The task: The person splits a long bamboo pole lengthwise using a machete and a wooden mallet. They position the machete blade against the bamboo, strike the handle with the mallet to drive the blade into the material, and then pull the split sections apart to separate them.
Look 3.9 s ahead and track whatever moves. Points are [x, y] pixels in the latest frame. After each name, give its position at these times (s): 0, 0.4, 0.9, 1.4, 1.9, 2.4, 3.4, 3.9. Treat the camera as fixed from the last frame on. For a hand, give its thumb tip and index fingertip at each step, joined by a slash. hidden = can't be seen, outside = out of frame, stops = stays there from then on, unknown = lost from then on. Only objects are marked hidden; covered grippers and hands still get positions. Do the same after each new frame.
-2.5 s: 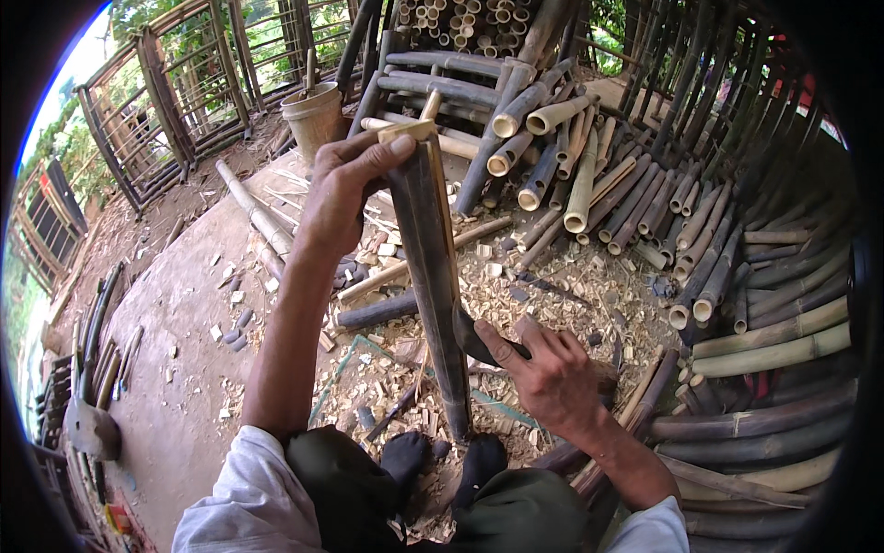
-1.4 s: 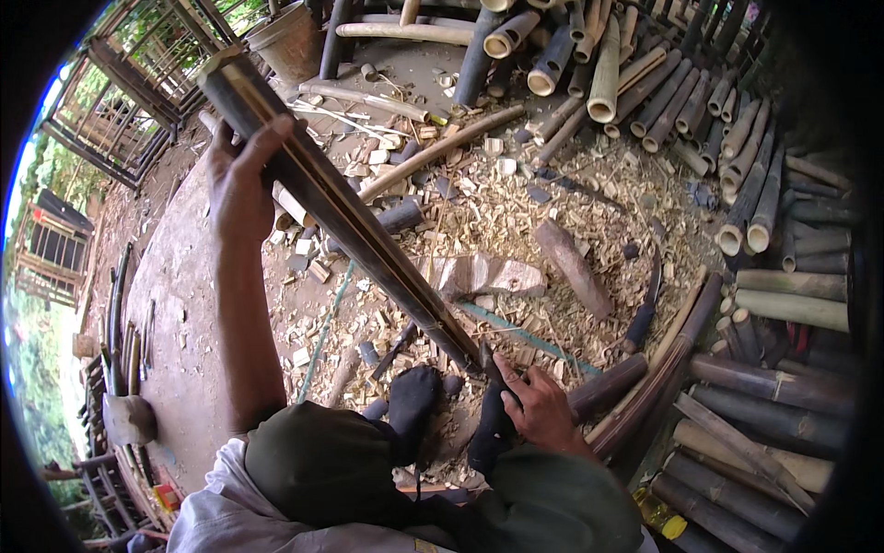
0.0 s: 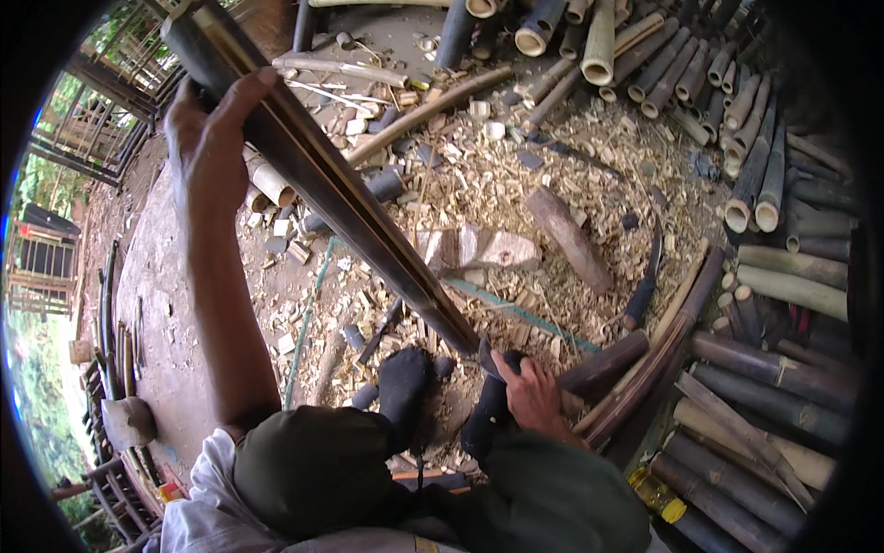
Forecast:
dark slotted bamboo pole: [331, 194] [408, 168] [407, 118] [385, 126] stops
dark bamboo pole with a middle node: [667, 348] [667, 348] [667, 348] [667, 348] [667, 348] [671, 346] [454, 257] [448, 268]
machete with black-wrapped handle: [495, 365] [541, 336] [529, 346] [546, 312] [546, 323] stops
metal chisel: [380, 332] [380, 332] [380, 332] [380, 332] [380, 332] [404, 298] [357, 304] [345, 311]
left hand: [262, 75]/[247, 61] [457, 282]/[432, 243] [358, 167]/[349, 148] [428, 221]/[407, 217] [304, 129]/[295, 115] [408, 308]/[399, 295] [385, 292]/[373, 277] [463, 311]/[449, 305]
right hand: [516, 381]/[498, 349] [537, 356]/[549, 318] [526, 365]/[536, 328] [540, 331]/[557, 296] [577, 317]/[599, 303] [625, 385]/[657, 392] [442, 360]/[465, 341] [566, 281]/[587, 262]

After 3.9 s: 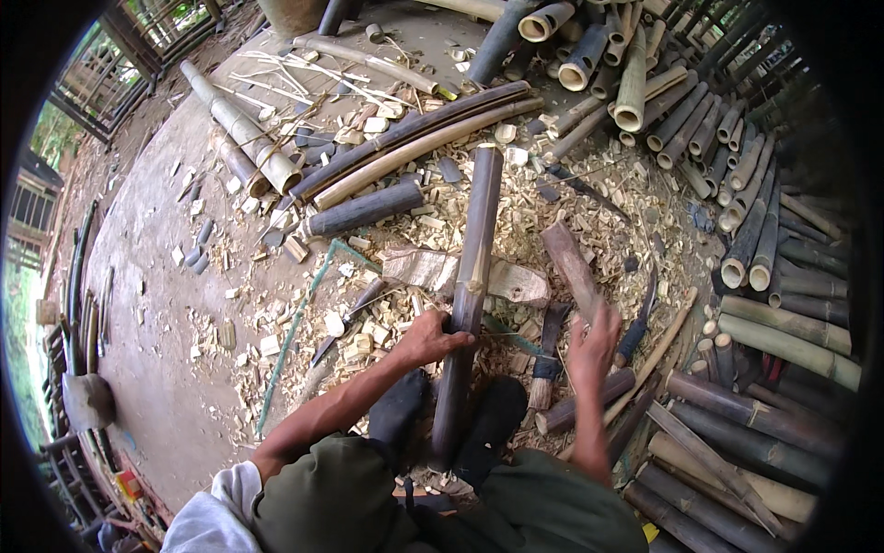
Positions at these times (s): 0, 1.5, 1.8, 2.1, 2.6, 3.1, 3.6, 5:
metal chisel: [348, 318] [363, 171] [397, 139] [492, 172] [517, 212] [508, 219] [488, 211] [501, 163]
wooden log mallet: [573, 274] [580, 266] [586, 264] [640, 226] [628, 218] [643, 192] [587, 60] [716, 158]
left hand: [474, 335]/[457, 326] [362, 152]/[365, 149] [408, 124]/[408, 120] [532, 175]/[524, 179] [576, 214]/[552, 232] [564, 217]/[545, 234] [530, 198]/[512, 224] [552, 173]/[529, 187]
right hand: [577, 318]/[598, 303] [580, 294]/[604, 265] [583, 283]/[600, 264] [633, 249]/[631, 226] [642, 261]/[632, 220] [658, 248]/[665, 195] [618, 159]/[625, 61] [700, 215]/[688, 184]

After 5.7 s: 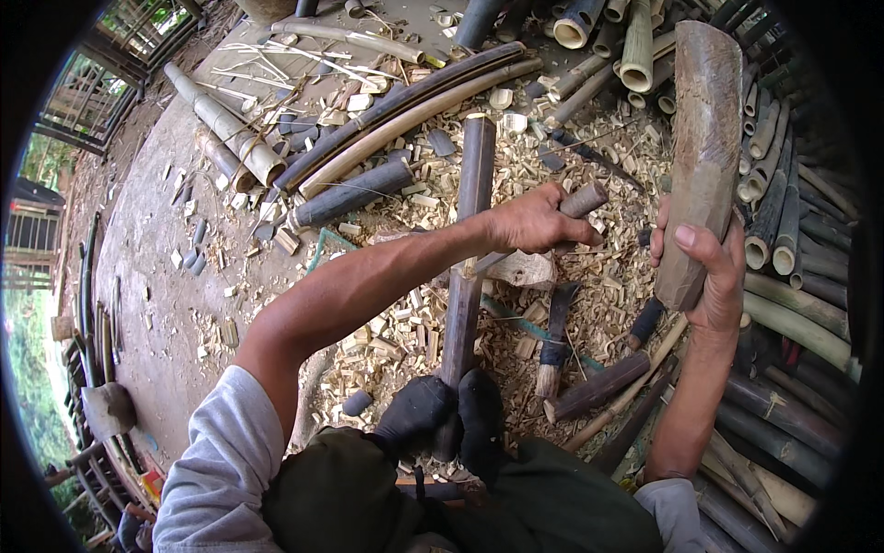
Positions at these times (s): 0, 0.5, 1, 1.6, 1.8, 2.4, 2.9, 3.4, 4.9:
metal chisel: [541, 225] [535, 219] [537, 219] [542, 216] [530, 218] [521, 210] [557, 228] [516, 252] [519, 324]
wooden log mallet: [700, 166] [787, 179] [764, 179] [788, 177] [617, 162] [624, 128] [736, 155] [674, 170] [641, 195]
left hand: [599, 240]/[572, 241] [583, 235]/[562, 235] [583, 235]/[564, 219] [585, 235]/[571, 232] [573, 231]/[560, 234] [555, 220]/[549, 226] [581, 228]/[566, 232] [563, 265]/[545, 277] [556, 344]/[540, 352]
right hand: [688, 230]/[672, 186] [774, 220]/[751, 162] [757, 229]/[736, 165] [763, 217]/[751, 176] [651, 222]/[670, 169] [649, 213]/[663, 150] [722, 216]/[696, 189] [665, 258]/[662, 199] [634, 305]/[653, 214]

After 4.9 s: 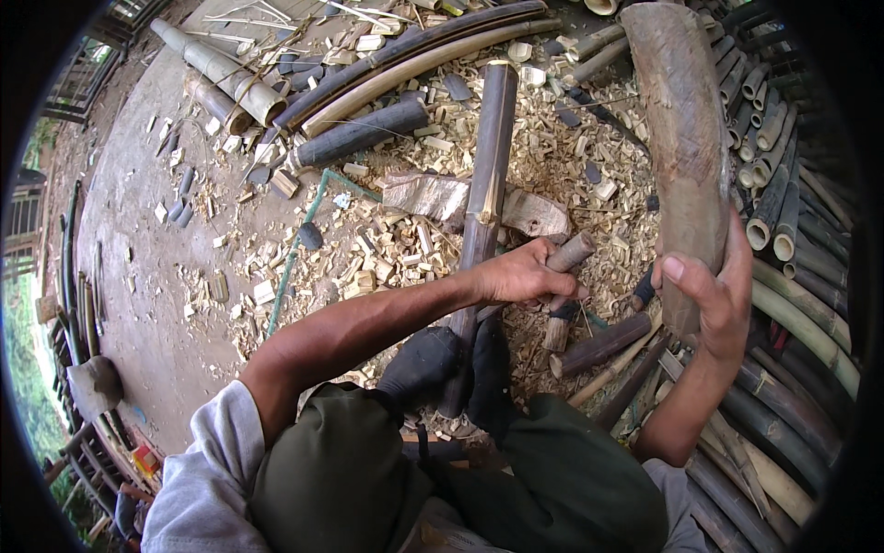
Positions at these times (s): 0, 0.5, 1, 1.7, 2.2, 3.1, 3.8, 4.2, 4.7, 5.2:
metal chisel: [541, 274] [535, 280] [534, 277] [528, 324] [575, 235] [414, 98] [492, 90] [415, 103] [404, 162] [504, 163]
wooden log mallet: [687, 159] [754, 178] [586, 230] [684, 206] [695, 222] [673, 213] [630, 7] [654, 28] [625, 62] [759, 57]
left hand: [579, 296]/[562, 303] [568, 303]/[548, 311] [564, 294]/[542, 305] [535, 330]/[531, 331] [592, 247]/[599, 238] [427, 47]/[432, 67] [531, 69]/[520, 89] [414, 68]/[412, 88] [397, 115]/[408, 137] [542, 138]/[534, 160]
right hand: [680, 259]/[690, 179] [681, 289]/[698, 214] [640, 309]/[661, 227] [671, 273]/[686, 218] [675, 280]/[688, 235] [664, 276]/[678, 227] [645, 78]/[648, 15] [672, 106]/[668, 53] [646, 150]/[648, 82] [711, 122]/[715, 49]

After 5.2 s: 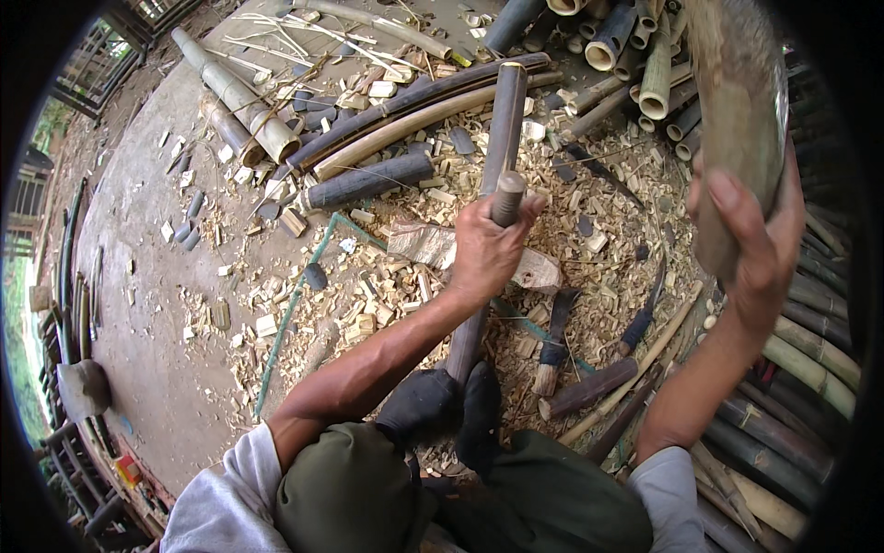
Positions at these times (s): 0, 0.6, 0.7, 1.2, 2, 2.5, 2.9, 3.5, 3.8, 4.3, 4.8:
metal chisel: [500, 221] [422, 220] [419, 216] [405, 267] [485, 279] [413, 273] [406, 302] [476, 313] [476, 307] [480, 307] [419, 301]
wooden log mallet: [739, 124] [648, 156] [645, 160] [637, 195] [680, 145] [654, 193] [625, 216] [508, 264] [559, 215] [522, 263] [601, 257]
left hand: [536, 199]/[528, 219] [423, 175]/[425, 198] [420, 176]/[422, 198] [392, 215]/[409, 243] [526, 257]/[511, 271] [421, 234]/[419, 259] [418, 266]/[423, 292] [513, 299]/[500, 318] [513, 294]/[504, 314] [513, 292]/[503, 316] [429, 262]/[425, 283]
right hand: [685, 196]/[699, 116] [654, 251]/[660, 168] [653, 250]/[655, 170] [643, 283]/[652, 206] [643, 244]/[667, 132] [662, 287]/[673, 179] [641, 311]/[653, 219] [575, 331]/[583, 230] [584, 330]/[593, 218] [581, 324]/[583, 229] [611, 294]/[622, 247]

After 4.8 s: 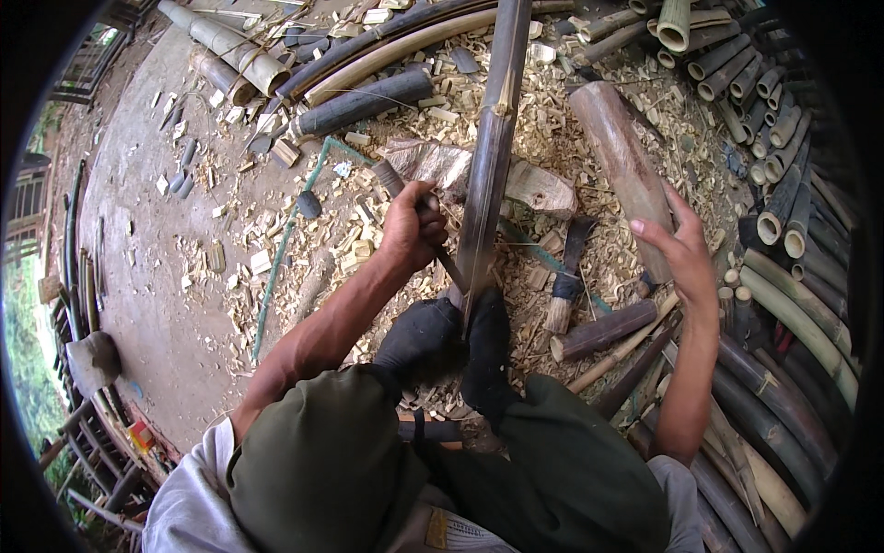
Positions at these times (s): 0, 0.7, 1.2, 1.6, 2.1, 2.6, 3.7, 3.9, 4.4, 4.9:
metal chisel: [421, 224] [419, 225] [376, 199] [361, 223] [367, 219] stops
wooden log mallet: [624, 177] [594, 175] stops
left hand: [432, 181]/[427, 203] [425, 183]/[420, 207] [402, 182]/[394, 197] [383, 226]/[370, 223] stops
right hand: [636, 220]/[647, 172] [462, 306]/[485, 302] [505, 322]/[506, 324] [494, 315]/[497, 290] [486, 307]/[492, 296] [489, 301]/[491, 296] [498, 313]/[497, 307] [497, 312]/[499, 307] [494, 303]/[501, 303] [503, 298]/[507, 293]

